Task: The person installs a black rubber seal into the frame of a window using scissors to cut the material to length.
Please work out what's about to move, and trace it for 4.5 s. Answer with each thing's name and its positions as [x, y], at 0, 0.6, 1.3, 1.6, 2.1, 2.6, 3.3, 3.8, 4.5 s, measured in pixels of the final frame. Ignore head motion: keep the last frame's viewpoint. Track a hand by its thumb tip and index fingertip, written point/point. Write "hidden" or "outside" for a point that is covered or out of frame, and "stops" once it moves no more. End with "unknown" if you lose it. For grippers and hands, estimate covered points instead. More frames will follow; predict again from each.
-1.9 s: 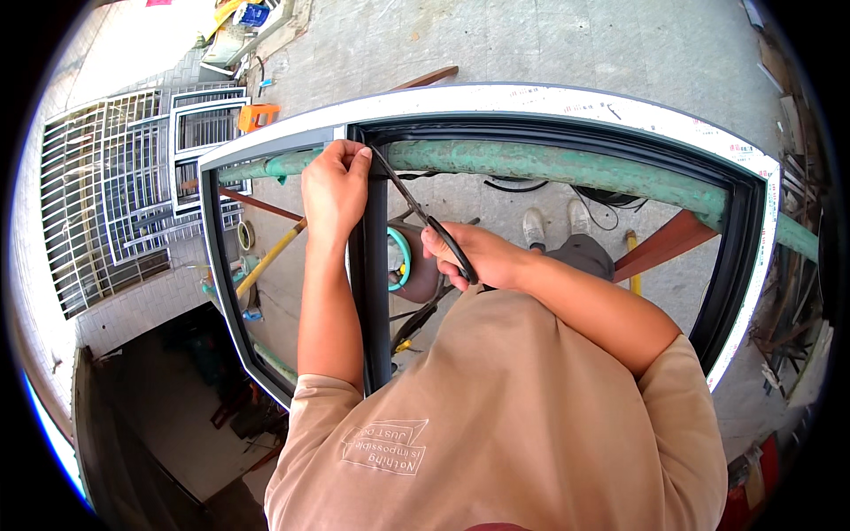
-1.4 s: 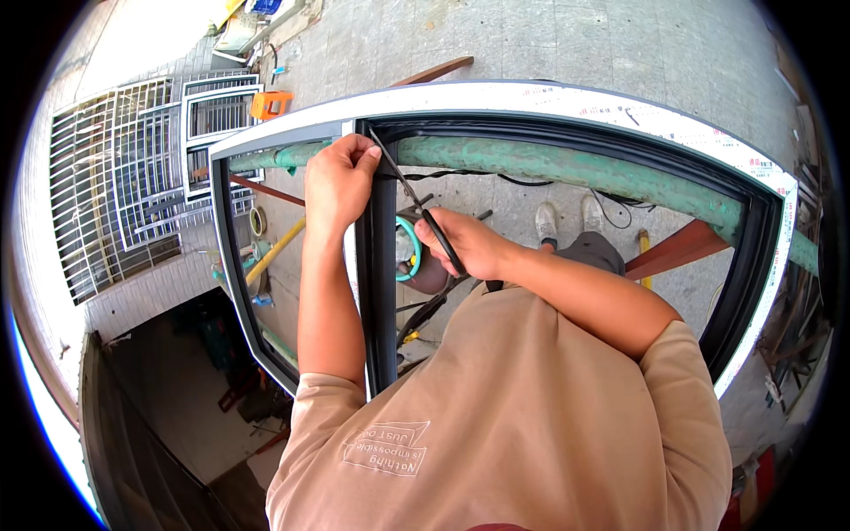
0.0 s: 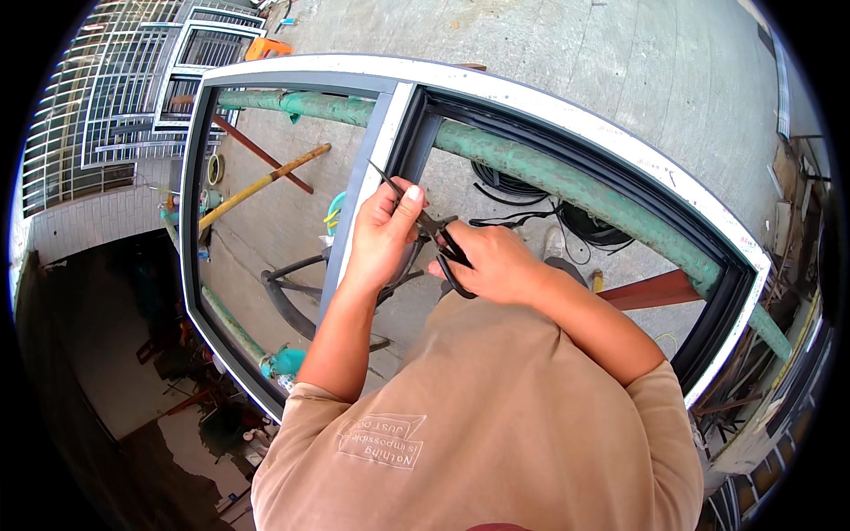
large black scissors: [425, 223] [396, 223] [393, 222] [395, 221] [397, 223] [401, 222] [406, 224] [407, 221] [414, 221]
black rubber seal strip: [414, 239] [443, 208] stops
left hand: [411, 184]/[422, 204] [386, 191]/[391, 222] [395, 197]/[396, 220] [397, 196]/[396, 218] [401, 199]/[397, 220] [404, 202]/[399, 219] [409, 205]/[405, 221] stops
right hand: [435, 269]/[458, 253] [462, 146]/[443, 112] [471, 133]/[470, 130] [468, 134]/[466, 130] [465, 136]/[468, 138] [469, 139]/[471, 135] [460, 141]/[448, 113] [468, 150]/[461, 116] [494, 162]/[487, 125]

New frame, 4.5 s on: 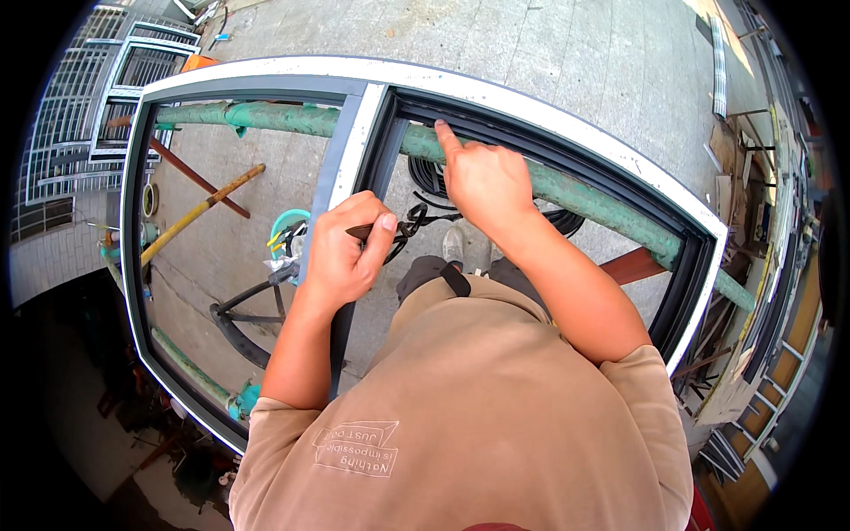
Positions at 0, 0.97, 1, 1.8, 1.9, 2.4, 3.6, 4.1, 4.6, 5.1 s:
large black scissors: [388, 231] [381, 230] [379, 229] [426, 184] [433, 188] [449, 167] [395, 215] [109, 274] [335, 218] [376, 188]
black rubber seal strip: [420, 216] [413, 217] [411, 217] [366, 232] [384, 214] [382, 227] [239, 292] [217, 459] [238, 458] [327, 271]
left hand: [388, 214]/[382, 234] [379, 204]/[376, 226] [377, 203]/[375, 226] [369, 215]/[376, 171] [369, 219]/[380, 175] [390, 242]/[391, 233] [161, 408]/[155, 384] outside [183, 460]/[170, 436] [337, 300]/[327, 297]
right hand: [456, 164]/[447, 128] [414, 245]/[417, 220] [414, 244]/[418, 218] [401, 252]/[406, 242] [404, 252]/[411, 246] [414, 231]/[416, 230] [392, 274]/[389, 267] [79, 264]/[92, 281] [353, 283]/[353, 284] [353, 284]/[336, 253]

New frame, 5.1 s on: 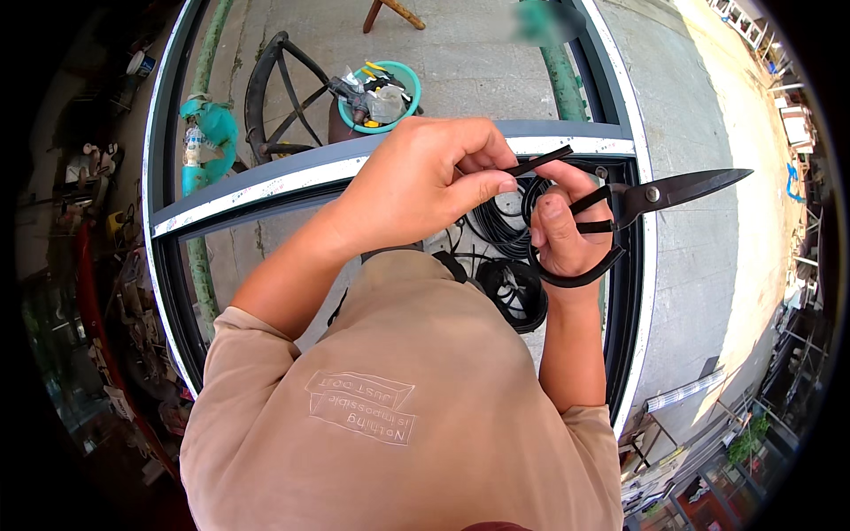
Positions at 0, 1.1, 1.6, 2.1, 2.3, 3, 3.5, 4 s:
large black scissors: [635, 202] [598, 215] [680, 279] [689, 330] [684, 337] [589, 281] [583, 273] [635, 285]
black rubber seal strip: [529, 165] [517, 205] [540, 259] [552, 335] [547, 342] [546, 287] [539, 303] [553, 301]
left hand: [503, 183]/[498, 170] [495, 216]/[503, 202] [467, 219]/[474, 210] [504, 261]/[502, 258] [515, 264]/[501, 285] [530, 304]/[527, 298] [518, 334]/[522, 321] [512, 344]/[524, 330]
right hand: [539, 197]/[534, 165] [548, 197]/[541, 208] [615, 275]/[596, 270] [636, 350]/[616, 345] [631, 364]/[610, 359] [561, 279]/[545, 295] [547, 271]/[538, 289] [582, 276]/[573, 266]

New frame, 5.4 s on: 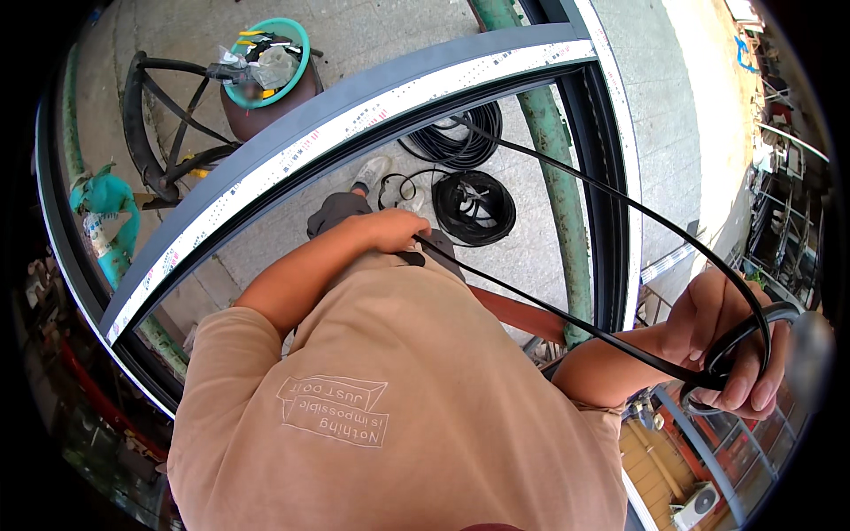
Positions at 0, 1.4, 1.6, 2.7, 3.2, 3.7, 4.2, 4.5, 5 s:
large black scissors: [786, 348] [727, 317] [740, 330] [552, 183] [484, 181] [514, 202] [735, 347] [768, 406] [667, 259]
black rubber seal strip: [584, 327] [551, 302] [551, 294] [394, 184] [418, 183] [399, 201] [555, 246] [570, 293] [528, 236]
left hand: [411, 247]/[423, 236] [440, 242]/[451, 237] [425, 229]/[432, 224] [397, 181]/[403, 182] [424, 184]/[432, 183] [394, 185]/[396, 181] [281, 171]/[278, 167] [269, 169]/[264, 163] [432, 187]/[446, 187]
right hand: [755, 420]/[755, 401] [696, 365]/[672, 355] [708, 386]/[692, 366] [484, 192]/[480, 176] [442, 193]/[438, 184] [450, 205]/[442, 197] [726, 329]/[738, 311] [769, 409]/[771, 411] [589, 257]/[577, 239]

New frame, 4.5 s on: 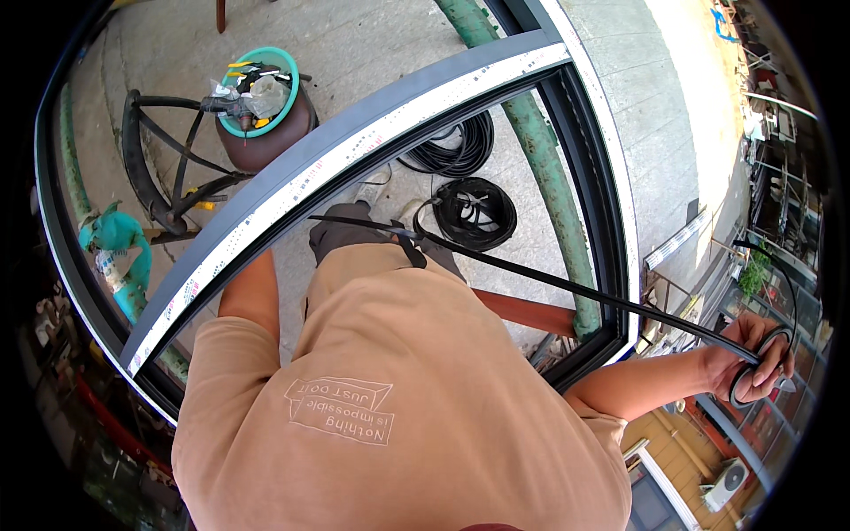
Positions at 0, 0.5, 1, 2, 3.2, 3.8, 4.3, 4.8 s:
large black scissors: [777, 372] [657, 242] [522, 232] [548, 201] [564, 156] [552, 150] [563, 164] [569, 168]
black rubber seal strip: [571, 285] [523, 236] [470, 205] [479, 152] [466, 146] [454, 118] [474, 135] [472, 142]
left hand: [272, 194]/[266, 189] [431, 199]/[444, 198] [467, 151]/[484, 158] [481, 153]/[483, 168] [479, 145]/[484, 158] [471, 130]/[472, 133] [490, 146]/[488, 149] [484, 160]/[496, 156]
right hand: [778, 374]/[781, 377] [582, 250]/[570, 233] [475, 263]/[465, 258] [494, 215]/[484, 207] [508, 172]/[497, 170] [493, 158]/[484, 158] [509, 173]/[500, 173] [514, 176]/[506, 175]

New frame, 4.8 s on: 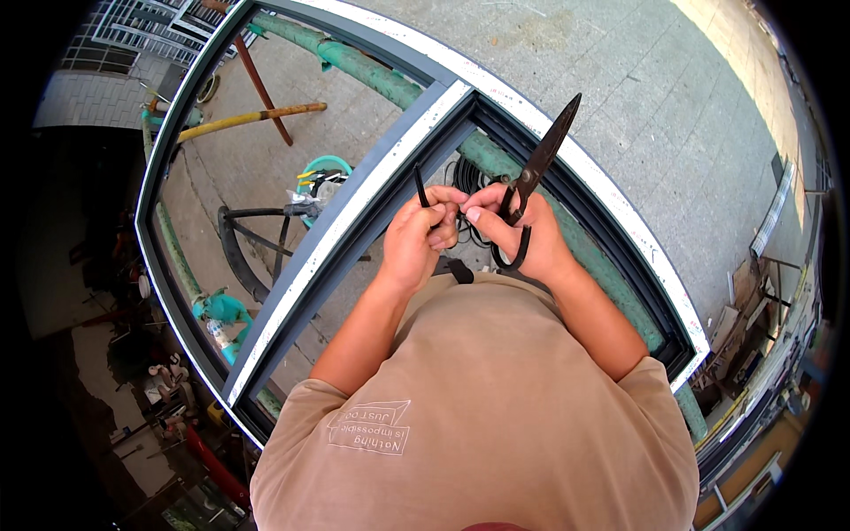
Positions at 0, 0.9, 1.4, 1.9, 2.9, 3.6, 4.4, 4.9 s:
large black scissors: [527, 183] [516, 187] [503, 193] [452, 188] [476, 171] [472, 162] [436, 199] [438, 203]
black rubber seal strip: [425, 199] [404, 216] [403, 220] [406, 212] [427, 203] [441, 180] [445, 170] [441, 165]
left hand: [444, 210]/[451, 202] [432, 202]/[443, 206] [436, 209]/[449, 211] [437, 210]/[446, 206] [445, 216]/[437, 210] [421, 203]/[429, 180] [426, 204]/[432, 182] [423, 201]/[422, 178]
right hand: [470, 213]/[469, 214] [458, 216]/[460, 218] [444, 220]/[441, 219] [410, 218]/[416, 200] [439, 190]/[445, 193] [460, 179]/[470, 172] [467, 186]/[455, 162] [468, 189]/[467, 175]

